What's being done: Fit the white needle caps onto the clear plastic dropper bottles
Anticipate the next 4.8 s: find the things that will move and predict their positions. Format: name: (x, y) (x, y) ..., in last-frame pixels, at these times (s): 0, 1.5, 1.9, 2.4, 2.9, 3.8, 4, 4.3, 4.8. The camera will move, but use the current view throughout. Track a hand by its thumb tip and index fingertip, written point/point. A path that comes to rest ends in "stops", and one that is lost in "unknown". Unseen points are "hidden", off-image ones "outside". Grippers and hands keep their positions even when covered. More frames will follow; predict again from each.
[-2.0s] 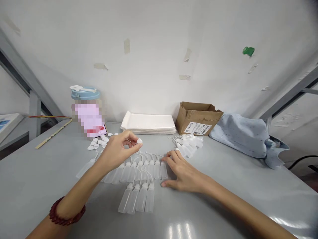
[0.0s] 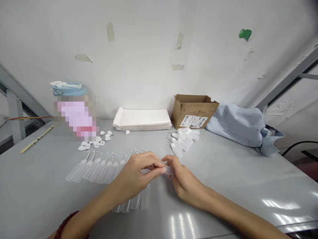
clear plastic dropper bottle: (170, 171) (172, 169) (169, 167) (171, 167) (171, 171) (169, 164) (170, 165) stops
white needle cap: (163, 169) (164, 168) (163, 166) (165, 166) (165, 170) (159, 162) (161, 165) stops
left hand: (164, 168)/(168, 174) (163, 169)/(171, 169) (164, 166)/(167, 167) (164, 168)/(163, 170) (164, 168)/(159, 182) (161, 160)/(155, 175) (162, 165)/(158, 176) (161, 169)/(160, 174) (165, 166)/(159, 183)
right hand: (175, 179)/(161, 163) (167, 172)/(162, 171) (166, 172)/(160, 170) (166, 170)/(160, 172) (166, 176)/(160, 176) (170, 170)/(166, 161) (172, 166)/(166, 166) (171, 161)/(171, 174) (173, 171)/(168, 162)

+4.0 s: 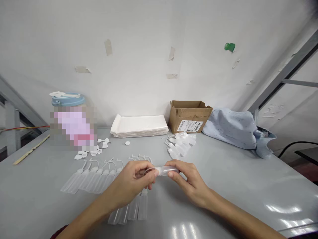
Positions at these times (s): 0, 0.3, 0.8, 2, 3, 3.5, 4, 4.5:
clear plastic dropper bottle: (167, 171) (167, 172) (167, 172) (181, 144) hidden hidden hidden hidden
clear plastic dropper bottle: (143, 206) (143, 206) (143, 206) (143, 206) (143, 206) (143, 206) (145, 206) (155, 188)
white needle cap: hidden hidden hidden hidden (122, 147) (126, 147) (126, 147) (137, 172)
left hand: (158, 170)/(155, 183) (158, 175)/(157, 180) (161, 171)/(156, 189) (129, 144)/(130, 142) (123, 148)/(125, 149) (128, 147)/(126, 150) (130, 147)/(126, 150) (140, 173)/(136, 173)
right hand: (168, 171)/(163, 172) (168, 166)/(168, 179) (170, 176)/(164, 167) (179, 147)/(176, 143) (145, 221)/(145, 188) (137, 233)/(141, 186) (142, 226)/(143, 193) (160, 199)/(150, 178)

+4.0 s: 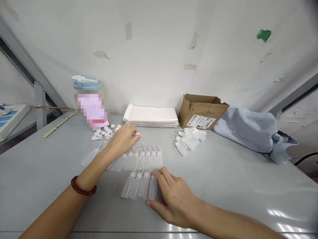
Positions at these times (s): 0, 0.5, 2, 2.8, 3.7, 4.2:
clear plastic dropper bottle: (153, 188) (165, 173) (176, 164) (178, 164) (175, 156) (176, 156)
white needle cap: (138, 134) (151, 156) (168, 158) (171, 160) (167, 154) (169, 155)
left hand: (141, 134)/(137, 138) (154, 157)/(150, 157) (170, 157)/(171, 161) (171, 159)/(166, 169) (171, 150)/(163, 163) (168, 157)/(171, 159)
right hand: (150, 203)/(152, 177) (168, 184)/(161, 164) (180, 172)/(169, 154) (181, 175)/(170, 159) (176, 163)/(173, 151) (177, 154)/(175, 166)

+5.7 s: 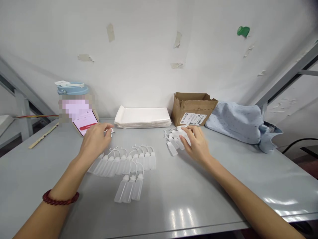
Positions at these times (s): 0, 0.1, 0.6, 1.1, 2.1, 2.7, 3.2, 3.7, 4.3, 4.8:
clear plastic dropper bottle: (153, 161) (153, 161) (153, 161) (152, 163) (163, 151) (160, 153) (160, 154) (161, 152) stops
white needle cap: hidden hidden (111, 136) (93, 114) (145, 142) (153, 149) (152, 152) (154, 152) (155, 154) (157, 154)
left hand: (111, 129)/(114, 129) (109, 129)/(112, 129) (111, 137)/(114, 137) (96, 114)/(55, 90) (149, 145)/(147, 144) (157, 148)/(161, 150) (156, 153)/(159, 156) (156, 153)/(156, 153) (156, 152)/(158, 158) (157, 154)/(160, 159)
right hand: (182, 136)/(179, 129) (179, 139)/(176, 133) (168, 156)/(162, 150) (150, 183)/(148, 152) (166, 159)/(157, 141) (165, 161)/(155, 146) (163, 163)/(154, 154) (156, 156)/(155, 160) (158, 151)/(155, 156) (158, 150)/(160, 159)

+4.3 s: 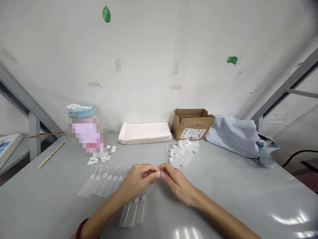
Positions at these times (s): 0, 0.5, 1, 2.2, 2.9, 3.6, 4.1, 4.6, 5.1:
clear plastic dropper bottle: (165, 175) (166, 175) (164, 176) (167, 176) (165, 172) (170, 184) (193, 147) (189, 149) hidden
white needle cap: (158, 174) (160, 174) (159, 174) (161, 175) (159, 171) (164, 184) hidden hidden hidden
left hand: (159, 172)/(161, 178) (160, 175)/(163, 179) (159, 175)/(163, 176) (162, 176)/(163, 180) (159, 171)/(161, 174) (163, 186)/(160, 194) (113, 151)/(115, 152) (111, 154)/(109, 159) (115, 152)/(112, 158)
right hand: (161, 171)/(158, 176) (161, 171)/(163, 179) (161, 172)/(161, 181) (163, 166)/(168, 182) (165, 173)/(160, 170) (163, 169)/(168, 185) (190, 144)/(195, 148) (185, 146)/(189, 149) (169, 172)/(169, 170)

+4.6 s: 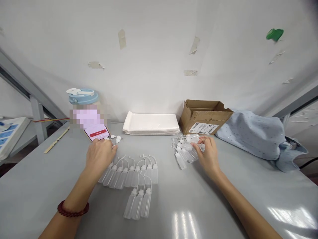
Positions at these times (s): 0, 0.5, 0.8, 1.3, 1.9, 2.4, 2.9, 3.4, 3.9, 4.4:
clear plastic dropper bottle: (146, 204) (146, 204) (146, 204) (147, 209) (162, 173) (165, 172) (169, 170) (172, 171) (171, 179) (174, 177)
white needle cap: hidden hidden (119, 141) (127, 144) (156, 157) (160, 159) (161, 163) (164, 168) (164, 176) (166, 176)
left hand: (116, 145)/(113, 149) (119, 143)/(116, 149) (122, 141)/(119, 145) (129, 144)/(126, 148) (158, 154)/(158, 161) (161, 157)/(163, 164) (162, 161)/(164, 167) (165, 169)/(167, 173) (167, 179)/(165, 182) (168, 177)/(170, 180)
right hand: (195, 143)/(199, 146) (177, 171)/(178, 169) (141, 229)/(145, 194) (145, 223)/(148, 197) (164, 181)/(159, 160) (165, 183)/(161, 160) (171, 180)/(162, 162) (173, 178)/(166, 172) (174, 185)/(166, 183) (167, 179)/(167, 181)

